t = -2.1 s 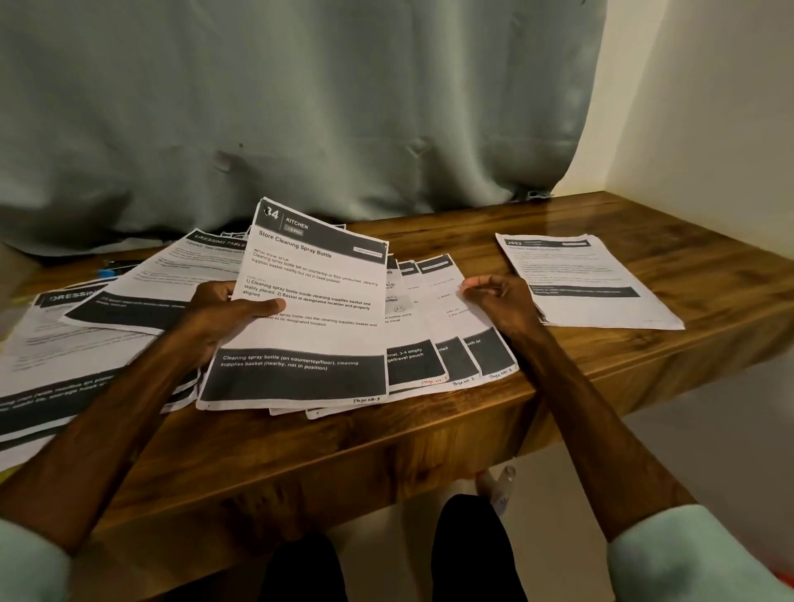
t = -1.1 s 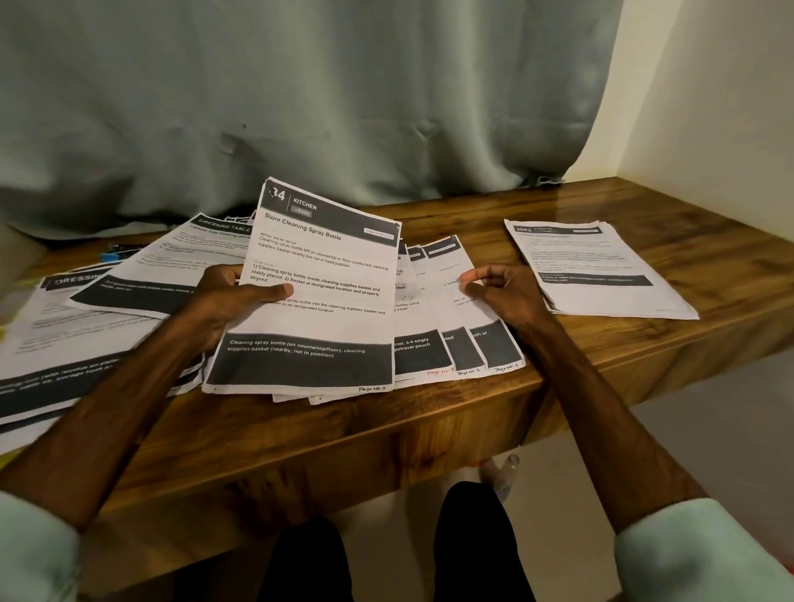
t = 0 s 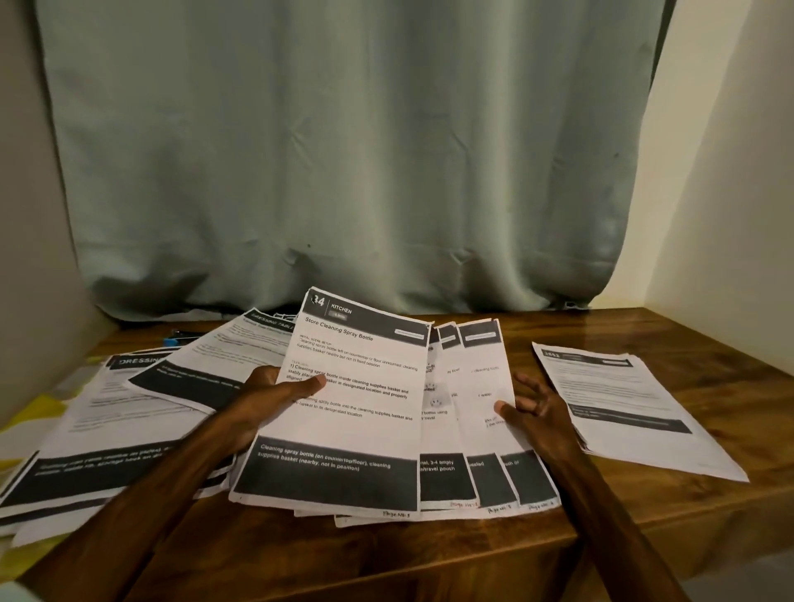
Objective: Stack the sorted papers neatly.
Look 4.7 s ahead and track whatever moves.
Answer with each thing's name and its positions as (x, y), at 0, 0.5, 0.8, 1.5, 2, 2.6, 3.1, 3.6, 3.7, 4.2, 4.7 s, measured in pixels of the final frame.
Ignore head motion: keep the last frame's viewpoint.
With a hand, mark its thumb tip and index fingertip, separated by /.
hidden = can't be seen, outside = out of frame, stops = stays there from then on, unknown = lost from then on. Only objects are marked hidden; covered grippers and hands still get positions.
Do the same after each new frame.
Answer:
kitchen instruction sheet numbered 34: (345, 405) (340, 400) (341, 401) (345, 403) (346, 401) (345, 395) (394, 365) (433, 352) (437, 352) (480, 369) (540, 378)
paper stack with skincare lotion top page: (462, 420) (462, 422) (459, 420) (457, 421) (460, 421) (462, 421) (483, 447) (411, 491) (408, 490) (395, 458) (407, 434)
left hand: (324, 380)/(316, 382) (317, 387)/(316, 374) (315, 389)/(316, 373) (318, 390)/(319, 374) (318, 390)/(318, 373) (322, 377)/(320, 368) (367, 345)/(367, 337) (403, 335)/(398, 326) (405, 335)/(400, 328) (437, 343)/(436, 344) (476, 505)/(450, 456)
right hand: (495, 407)/(511, 375) (497, 409)/(508, 379) (496, 407)/(509, 379) (494, 407)/(505, 381) (496, 407)/(505, 384) (494, 409)/(503, 386) (489, 409)/(499, 389) (487, 411)/(498, 392) (490, 406)/(496, 393) (526, 388)/(525, 382) (579, 418)/(588, 410)

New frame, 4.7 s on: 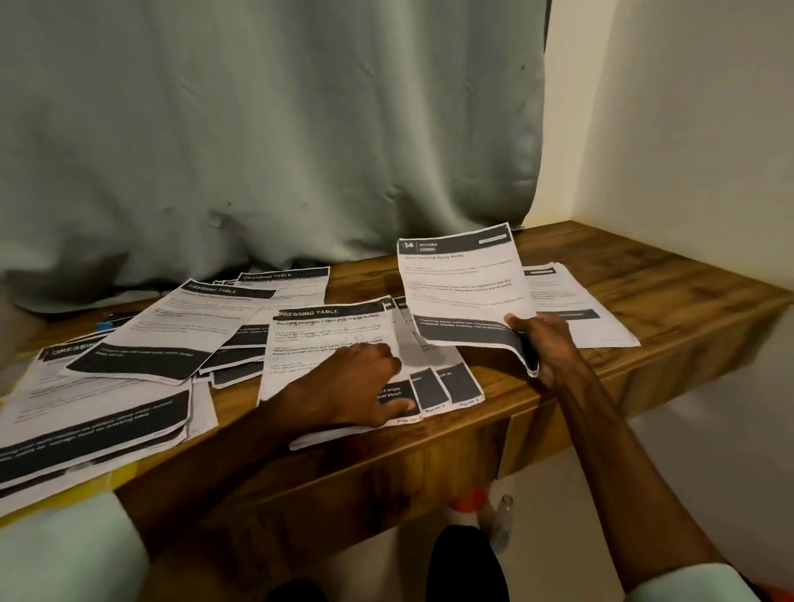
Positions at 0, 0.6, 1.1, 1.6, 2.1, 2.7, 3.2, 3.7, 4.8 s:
kitchen instruction sheet numbered 34: (466, 292) (466, 301) (487, 304) (498, 304) (455, 383) (402, 300) (375, 193) (315, 118) hidden
paper stack with skincare lotion top page: (354, 362) (352, 361) (358, 356) (356, 330) (388, 333) (410, 378) (390, 330) (376, 265) (386, 275)
left hand: (415, 405)/(394, 373) (420, 412)/(393, 384) (390, 428)/(403, 379) (352, 308)/(339, 316) (419, 352)/(430, 335) (472, 409)/(453, 391) (354, 302)/(351, 294) (332, 227)/(314, 226) (358, 264)/(345, 264)
right hand: (502, 320)/(509, 312) (503, 330)/(507, 326) (528, 337)/(533, 324) (531, 337)/(538, 326) (460, 336)/(448, 340) (443, 357)/(458, 347) (445, 311)/(455, 294) (443, 211)/(436, 214) (421, 250)/(430, 238)

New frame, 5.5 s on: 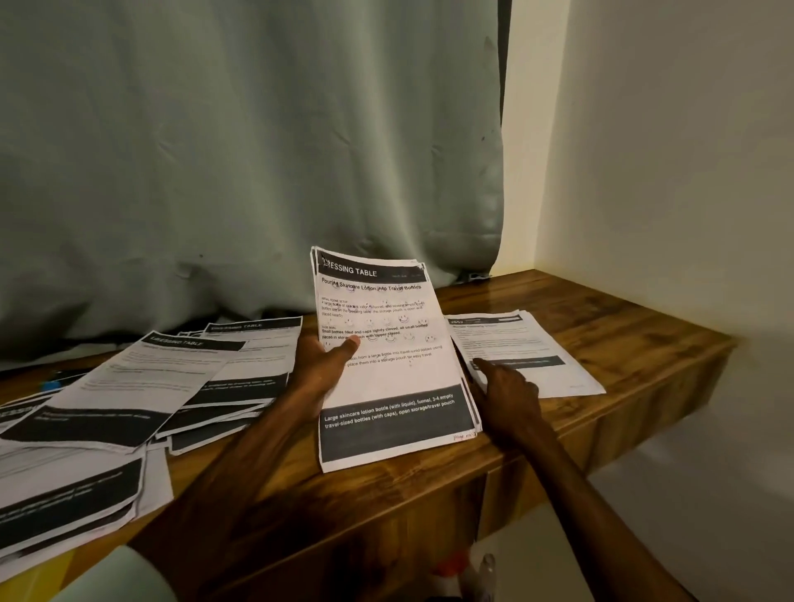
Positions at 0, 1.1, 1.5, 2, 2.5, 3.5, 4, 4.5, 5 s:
paper stack with skincare lotion top page: (388, 360) (441, 374) (434, 370) stops
neat paper stack with thin dark bands: (521, 354) (515, 320) (514, 321) (514, 321) (499, 318) stops
lipstick tube cleaning instruction sheet: (130, 390) (130, 390) (130, 390) (130, 390) (130, 390) (130, 390) (142, 394) (148, 399) (154, 397)
left hand: (356, 341)/(351, 333) (401, 356)/(393, 350) (393, 354)/(383, 345) (393, 371)/(358, 342) (372, 381)/(378, 362) (199, 391)/(193, 367) (208, 390)/(201, 378) (203, 389)/(197, 375) (199, 386)/(199, 376)
right hand: (465, 381)/(477, 358) (495, 343)/(496, 328) (494, 341)/(496, 331) (515, 332)/(514, 328) (388, 386)/(384, 377) (289, 366)/(289, 353) (291, 343)/(300, 358) (283, 355)/(288, 353) (291, 357)/(292, 359)

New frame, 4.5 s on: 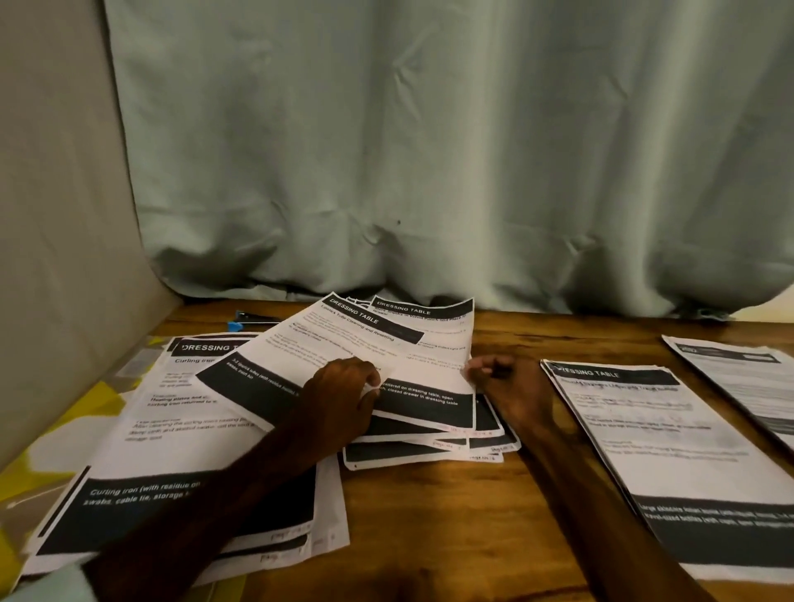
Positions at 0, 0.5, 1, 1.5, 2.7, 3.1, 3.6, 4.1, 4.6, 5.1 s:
lipstick tube cleaning instruction sheet: (308, 362) (314, 363) (329, 370) (350, 385) (334, 298) (353, 308) (361, 311) (360, 311) (362, 308) (355, 297)
jewelry storage instruction sheet: (428, 362) (432, 361) (432, 358) (445, 365) (482, 311) (500, 308) (495, 307) (489, 310) (486, 310) (475, 307)
left hand: (377, 384)/(369, 362) (374, 380)/(375, 367) (338, 381)/(272, 321) (316, 366)/(310, 349) (296, 311)/(294, 302) (311, 317)/(308, 308) (317, 317)/(314, 308) (317, 318)/(313, 308) (317, 319)/(314, 308) (311, 309)/(307, 301)
right hand: (465, 366)/(470, 366) (472, 371)/(472, 374) (469, 360)/(467, 362) (458, 371)/(462, 367) (538, 337)/(538, 327) (549, 334)/(551, 325) (543, 335)/(543, 324) (534, 334)/(533, 323) (519, 333)/(521, 322) (483, 348)/(484, 335)

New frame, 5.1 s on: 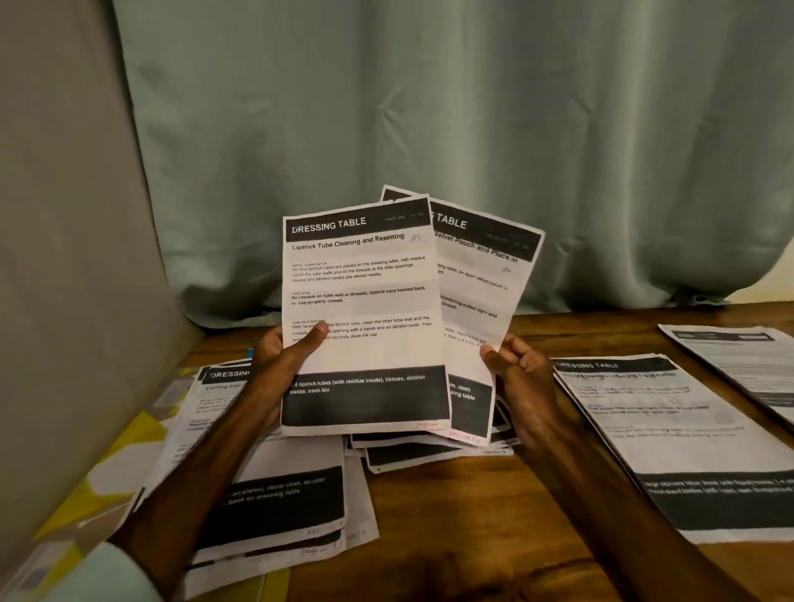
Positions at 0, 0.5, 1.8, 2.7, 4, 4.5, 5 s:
lipstick tube cleaning instruction sheet: (363, 314) (366, 323) (395, 368) (414, 372) (320, 333) (327, 337) (334, 341)
jewelry storage instruction sheet: (474, 313) (479, 322) (495, 347) (326, 417) (269, 423) (273, 426) (277, 428)
loose bunch of dressing table sheets: (428, 451) (428, 451) (428, 451) hidden (423, 405) (427, 401) (430, 396)
left hand: (325, 328)/(321, 321) (329, 332)/(321, 321) (372, 360)/(357, 336) (347, 321)/(348, 321) (277, 328)/(280, 320) unknown
right hand: (485, 349)/(485, 338) (482, 358)/(485, 343) (474, 346)/(464, 341) (462, 350)/(459, 346) (432, 390)/(462, 352) unknown

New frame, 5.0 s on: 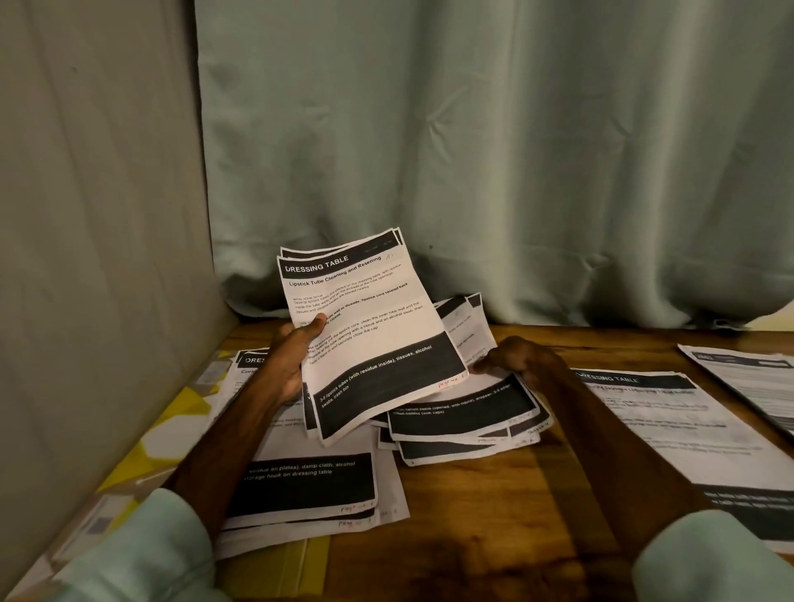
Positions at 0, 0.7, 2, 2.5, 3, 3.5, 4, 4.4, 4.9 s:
lipstick tube cleaning instruction sheet: (367, 335) (429, 345) (474, 342) (522, 344) (519, 408) (491, 426) (452, 420) (453, 410) (442, 412)
jewelry storage instruction sheet: (310, 413) (375, 232) hidden hidden hidden (561, 384) (557, 431) (568, 420) (552, 489)
loose bunch of dressing table sheets: (465, 391) (532, 356) (583, 319) (661, 293) (633, 450) (607, 495) (524, 549) stops
left hand: (328, 321)/(327, 316) (384, 320)/(380, 322) (434, 313)/(388, 266) (493, 310)/(478, 296) (467, 353)/(459, 345) (424, 381)/(421, 368) (398, 370)/(397, 359) (405, 362)/(402, 351) (402, 344)/(395, 341)
right hand: (474, 373)/(485, 362) (523, 364)/(526, 348) (534, 345)/(541, 327) (579, 342)/(588, 321) (561, 380)/(555, 363) (559, 396)/(567, 388) (576, 390)/(577, 389) (586, 375)/(585, 371) (569, 369)/(546, 371)

